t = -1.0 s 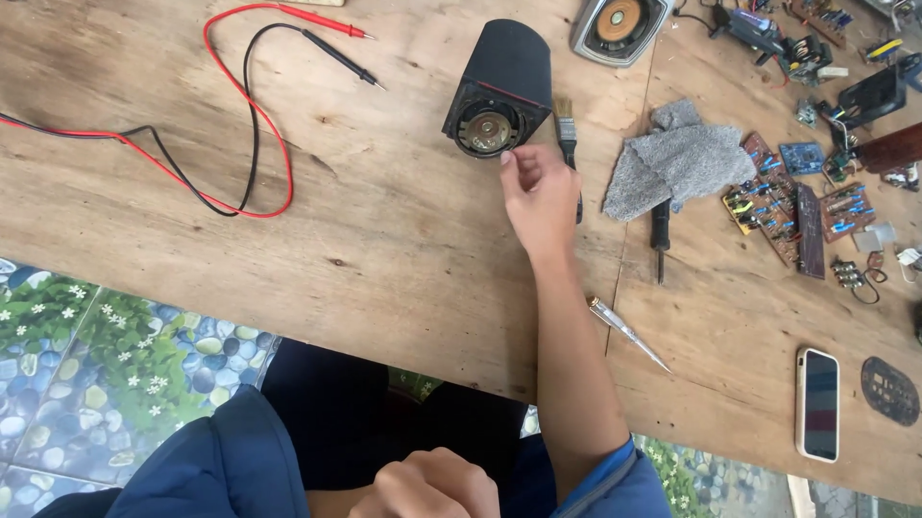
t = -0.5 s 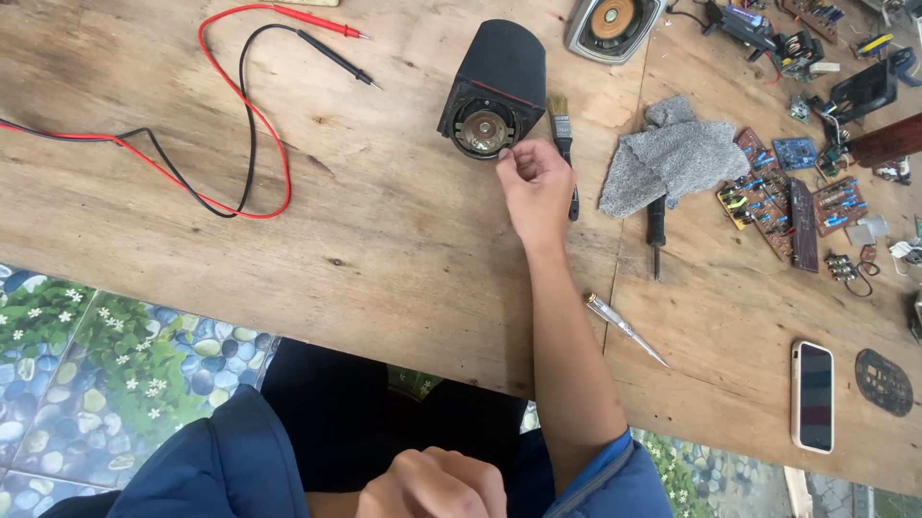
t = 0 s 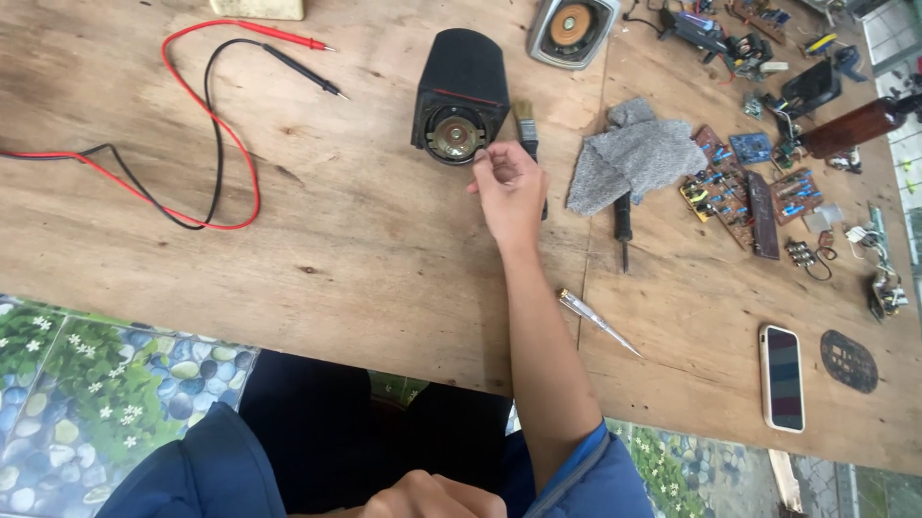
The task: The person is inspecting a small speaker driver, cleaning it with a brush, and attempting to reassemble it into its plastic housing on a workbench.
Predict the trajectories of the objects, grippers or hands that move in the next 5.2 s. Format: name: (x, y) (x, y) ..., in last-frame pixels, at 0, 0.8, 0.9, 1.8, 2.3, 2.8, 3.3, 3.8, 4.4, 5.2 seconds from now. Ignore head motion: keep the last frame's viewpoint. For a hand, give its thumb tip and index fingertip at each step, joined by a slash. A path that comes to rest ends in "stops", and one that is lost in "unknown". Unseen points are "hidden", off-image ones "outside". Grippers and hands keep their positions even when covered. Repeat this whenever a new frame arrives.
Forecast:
black plastic speaker housing: (461, 86) (461, 86) (461, 86) (461, 86) (461, 86) (451, 90) (427, 75) stops
round black speaker driver: (455, 135) (448, 141) (448, 141) (430, 193) (431, 192) (430, 193) (428, 191) (436, 178) (447, 183) (458, 189)
shiny metal magnet cap: (455, 135) (447, 147) (448, 147) (430, 195) (431, 193) (430, 195) (423, 194) (429, 180) (434, 185) hidden
left hand: outside (414, 149)/(407, 134) (415, 152)/(409, 136) (402, 165)/(383, 177) (444, 222)/(435, 175) (448, 221)/(423, 175) (439, 217)/(411, 182) (455, 190)/(428, 164) (453, 184)/(445, 166) (446, 165)/(452, 167)
right hand: (480, 157)/(475, 159) (473, 165)/(478, 165) (474, 164)/(479, 165) (468, 192)/(463, 203) (491, 171)/(469, 177) (472, 120)/(498, 80) (467, 118)/(494, 80) (480, 148)/(428, 158) (479, 150)/(444, 156) (488, 157)/(447, 154)

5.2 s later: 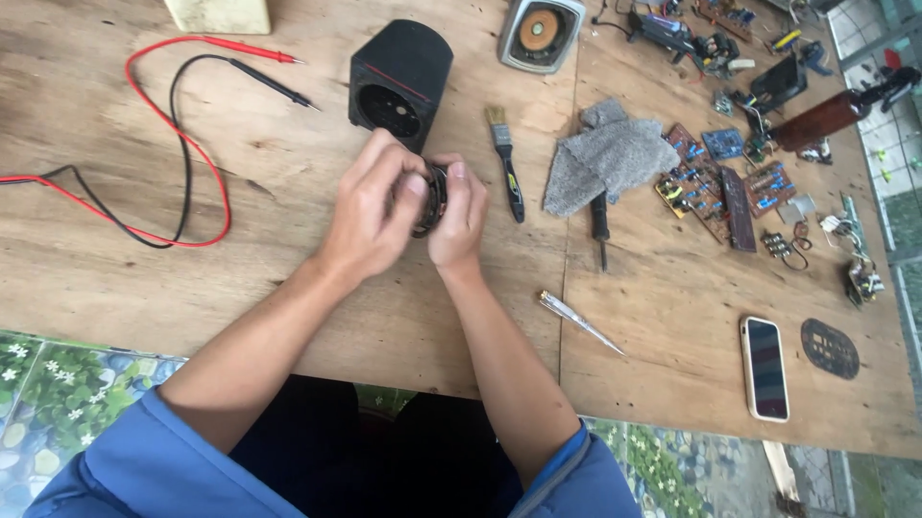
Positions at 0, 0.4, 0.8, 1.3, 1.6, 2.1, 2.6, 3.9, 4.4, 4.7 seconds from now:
round black speaker driver: (432, 199) (402, 192) (407, 195) (409, 195) (408, 205) (408, 205) (413, 195) (514, 166) (458, 185) (440, 189)
shiny metal magnet cap: hidden hidden hidden hidden hidden hidden hidden (427, 211) (391, 174) (396, 178)
left hand: (417, 175)/(424, 177) (369, 136)/(381, 184) (377, 137)/(380, 181) (380, 141)/(383, 186) (379, 135)/(397, 183) (378, 136)/(407, 170) (378, 139)/(396, 182) (433, 187)/(433, 184) (381, 146)/(382, 145) (388, 149)/(387, 152)
right hand: (461, 165)/(421, 163) (437, 165)/(398, 158) (439, 170)/(406, 166) (439, 172)/(403, 168) (442, 170)/(397, 166) (441, 171)/(391, 168) (449, 167)/(401, 164) (576, 158)/(516, 144) (471, 160)/(459, 160) (459, 163)/(446, 162)

